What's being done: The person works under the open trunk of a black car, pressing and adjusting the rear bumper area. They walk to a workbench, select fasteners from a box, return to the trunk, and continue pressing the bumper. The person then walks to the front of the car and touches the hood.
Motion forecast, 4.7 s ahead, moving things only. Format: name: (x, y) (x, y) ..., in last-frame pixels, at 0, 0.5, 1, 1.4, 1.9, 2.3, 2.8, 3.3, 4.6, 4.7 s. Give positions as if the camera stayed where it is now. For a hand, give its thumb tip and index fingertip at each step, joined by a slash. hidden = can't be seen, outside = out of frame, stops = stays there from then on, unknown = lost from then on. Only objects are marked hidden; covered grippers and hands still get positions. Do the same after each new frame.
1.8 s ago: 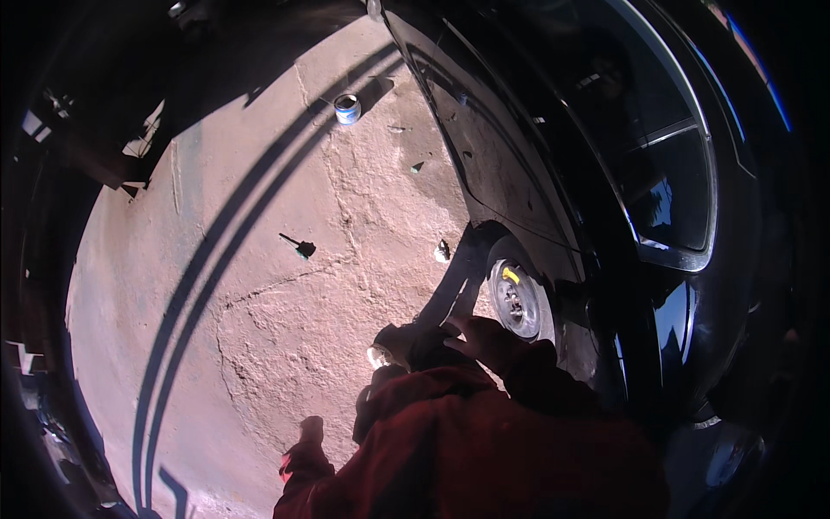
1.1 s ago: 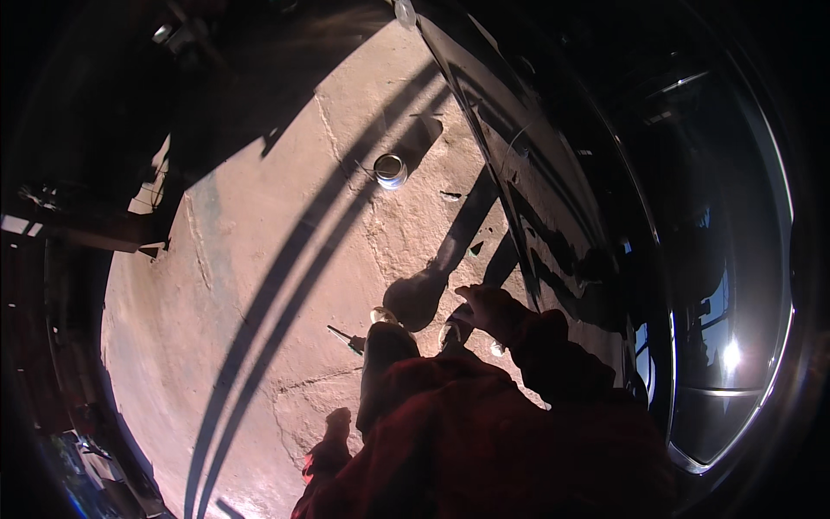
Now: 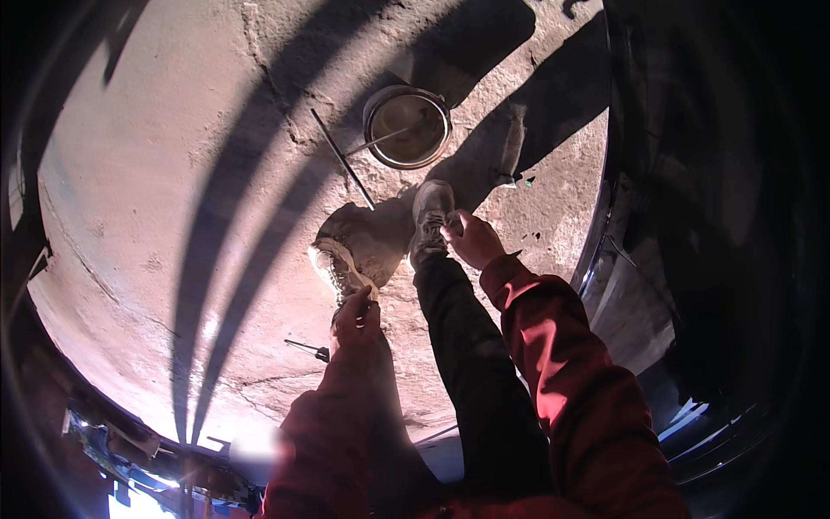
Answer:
metal T-handle socket wrench: (348, 156) (345, 157) (361, 156) (360, 129) (412, 82) (412, 82) (412, 82) hidden hidden hidden
left hand: (373, 308)/(366, 289) (355, 174)/(361, 166) (371, 201)/(373, 189) (365, 218)/(352, 193) (360, 227)/(348, 199) (370, 235)/(355, 195) unknown
right hand: (443, 228)/(452, 218) (454, 210)/(461, 202) (401, 140)/(402, 130) (405, 126)/(405, 118) (399, 128)/(401, 132) (438, 168)/(424, 156) unknown

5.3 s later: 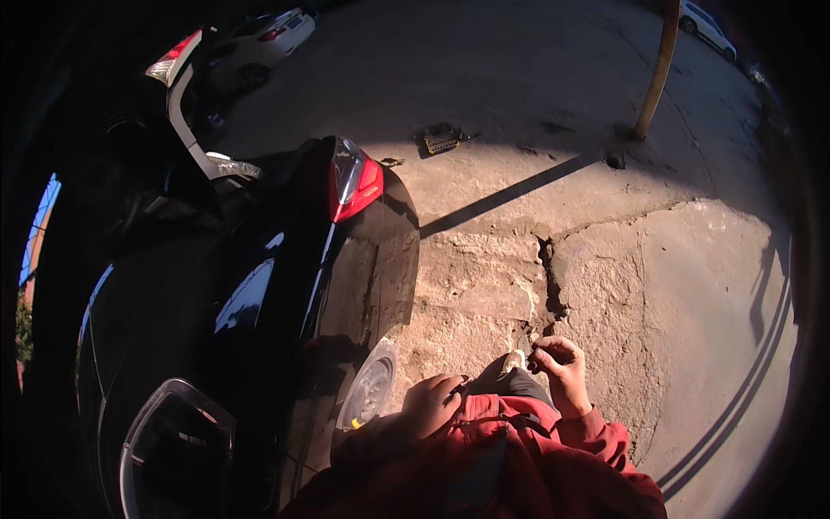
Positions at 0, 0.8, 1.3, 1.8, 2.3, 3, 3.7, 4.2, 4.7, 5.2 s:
left hand: (459, 395)/(462, 379) (468, 129)/(469, 117) (428, 86)/(425, 86) (379, 69)/(376, 70) (323, 88)/(320, 89) (279, 114)/(277, 119) (246, 141)/(243, 143) (249, 152)/(247, 157) (240, 169)/(238, 172) (240, 169)/(239, 172)
right hand: (536, 355)/(536, 346) (477, 123)/(476, 122) (425, 72)/(422, 75) (381, 67)/(378, 69) (329, 81)/(328, 84) (255, 107)/(252, 111) (214, 144)/(208, 149) (197, 171)/(195, 174) (197, 165)/(195, 170) (197, 164)/(195, 170)

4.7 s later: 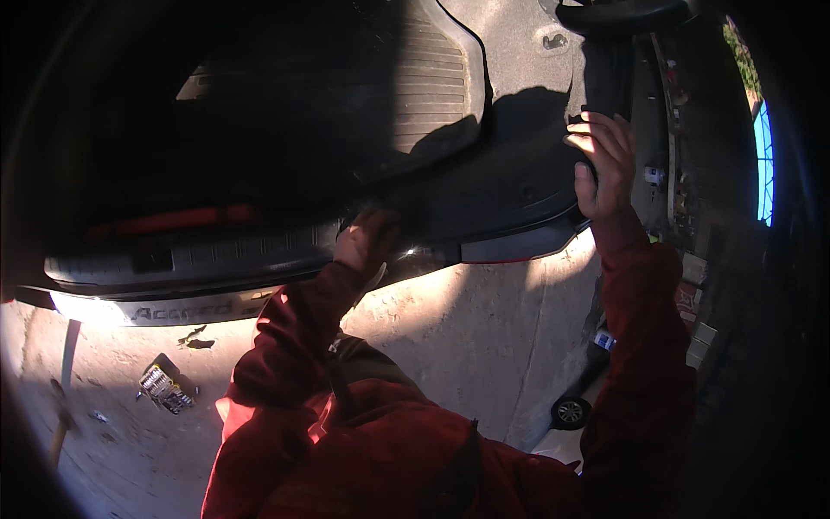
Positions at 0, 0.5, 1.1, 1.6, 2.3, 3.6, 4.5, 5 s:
left hand: (396, 231)/(396, 218) (396, 232)/(398, 221) (405, 223)/(404, 216) (406, 225)/(397, 216) (394, 234)/(390, 226) (399, 378)/(394, 375) (490, 467)/(490, 464) (476, 471)/(476, 468)
right hand: (572, 162)/(574, 141) (575, 164)/(575, 141) (576, 165)/(575, 142) (571, 168)/(573, 143) (573, 164)/(574, 138) (336, 449)/(329, 450) (384, 477)/(379, 475) (428, 504)/(425, 503)

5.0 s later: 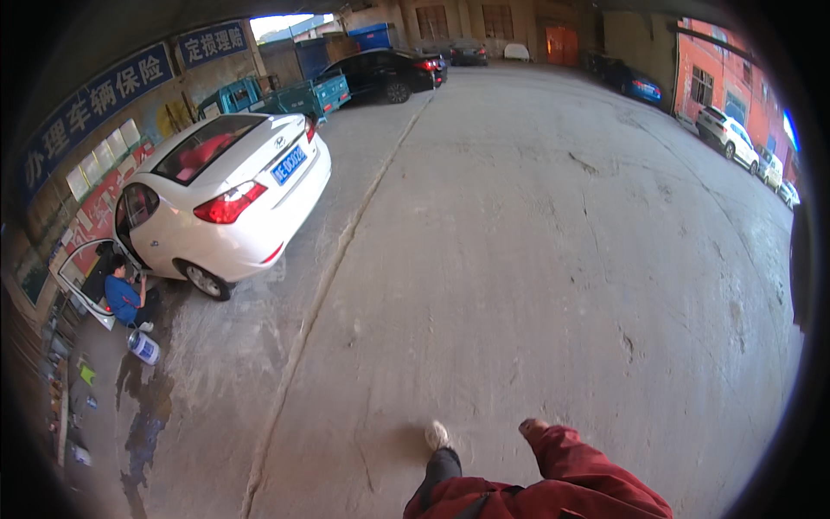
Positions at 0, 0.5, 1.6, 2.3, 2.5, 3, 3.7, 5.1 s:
left hand: (392, 512)/(389, 516) (367, 305)/(366, 307) (374, 178)/(372, 182) (387, 153)/(384, 157) (381, 144)/(378, 147) (377, 124)/(375, 127) (372, 110)/(371, 113) (359, 95)/(359, 97)
right hand: (517, 436)/(520, 432) (523, 371)/(526, 377) (472, 204)/(475, 206) (433, 133)/(435, 136) (433, 130)/(435, 133) (429, 130)/(432, 133) (411, 109)/(413, 110) (397, 98)/(397, 99)

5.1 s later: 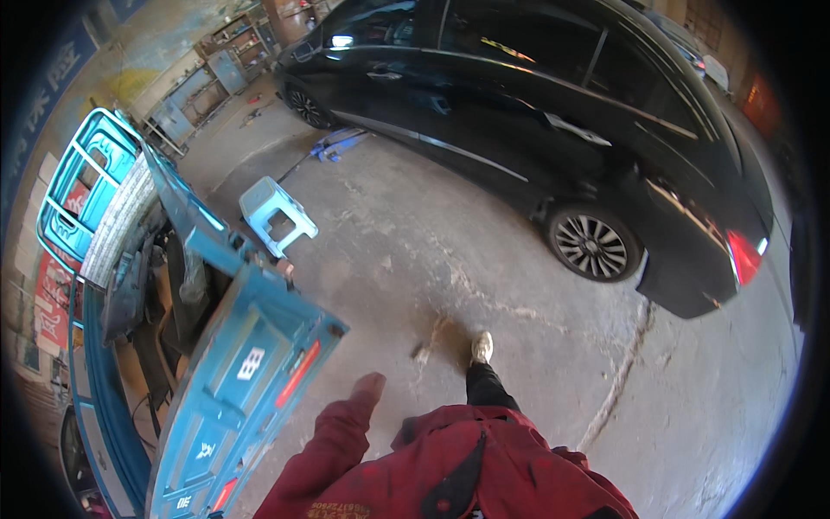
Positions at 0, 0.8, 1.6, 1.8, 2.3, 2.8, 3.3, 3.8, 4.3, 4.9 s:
left hand: (384, 381)/(382, 382) (368, 281)/(370, 291) (321, 208)/(326, 215) (304, 202)/(308, 203) (255, 182)/(258, 187) (236, 164)/(237, 169) (224, 157)/(224, 161) (196, 159)/(197, 163) (192, 150)/(193, 152) (179, 141)/(179, 144)
right hand: (545, 455)/(546, 452) (483, 216)/(484, 217) (347, 111)/(352, 111) (330, 110)/(336, 110) (320, 118)/(326, 119) (259, 124)/(263, 125) (270, 118)/(275, 118) (240, 121)/(244, 122) (222, 112)/(225, 112) (218, 108)/(222, 108)

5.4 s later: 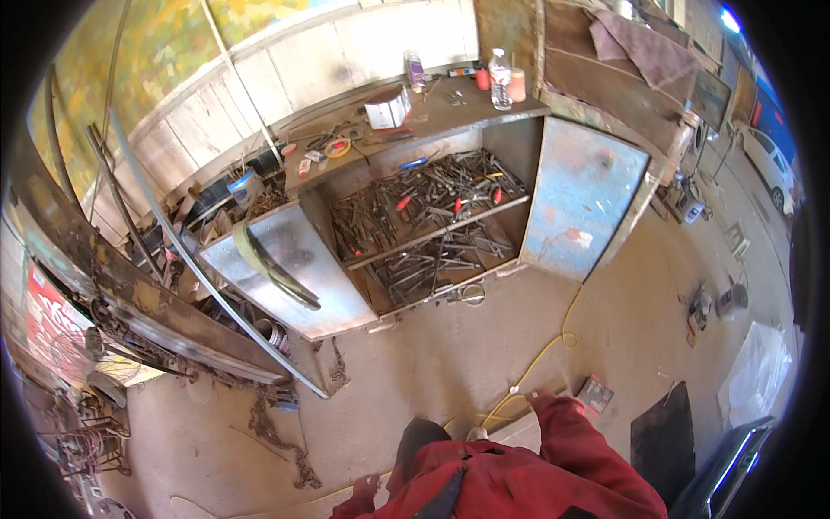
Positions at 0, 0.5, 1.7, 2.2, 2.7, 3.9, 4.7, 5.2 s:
open white box of fasteners: (386, 109) (386, 109) (404, 107) (422, 120) (423, 117) (417, 109) (417, 113) (419, 117)
left hand: (378, 473)/(378, 478) (353, 359)/(348, 365) (384, 112)/(374, 108) (391, 105)/(391, 100) (409, 109)/(406, 95) (433, 110)/(435, 108) (410, 115)/(407, 105) (401, 128)/(396, 116)
right hand: (523, 397)/(531, 394) (445, 171)/(447, 167) (410, 131)/(402, 123) (447, 95)/(451, 86) (449, 96)/(447, 96) stops

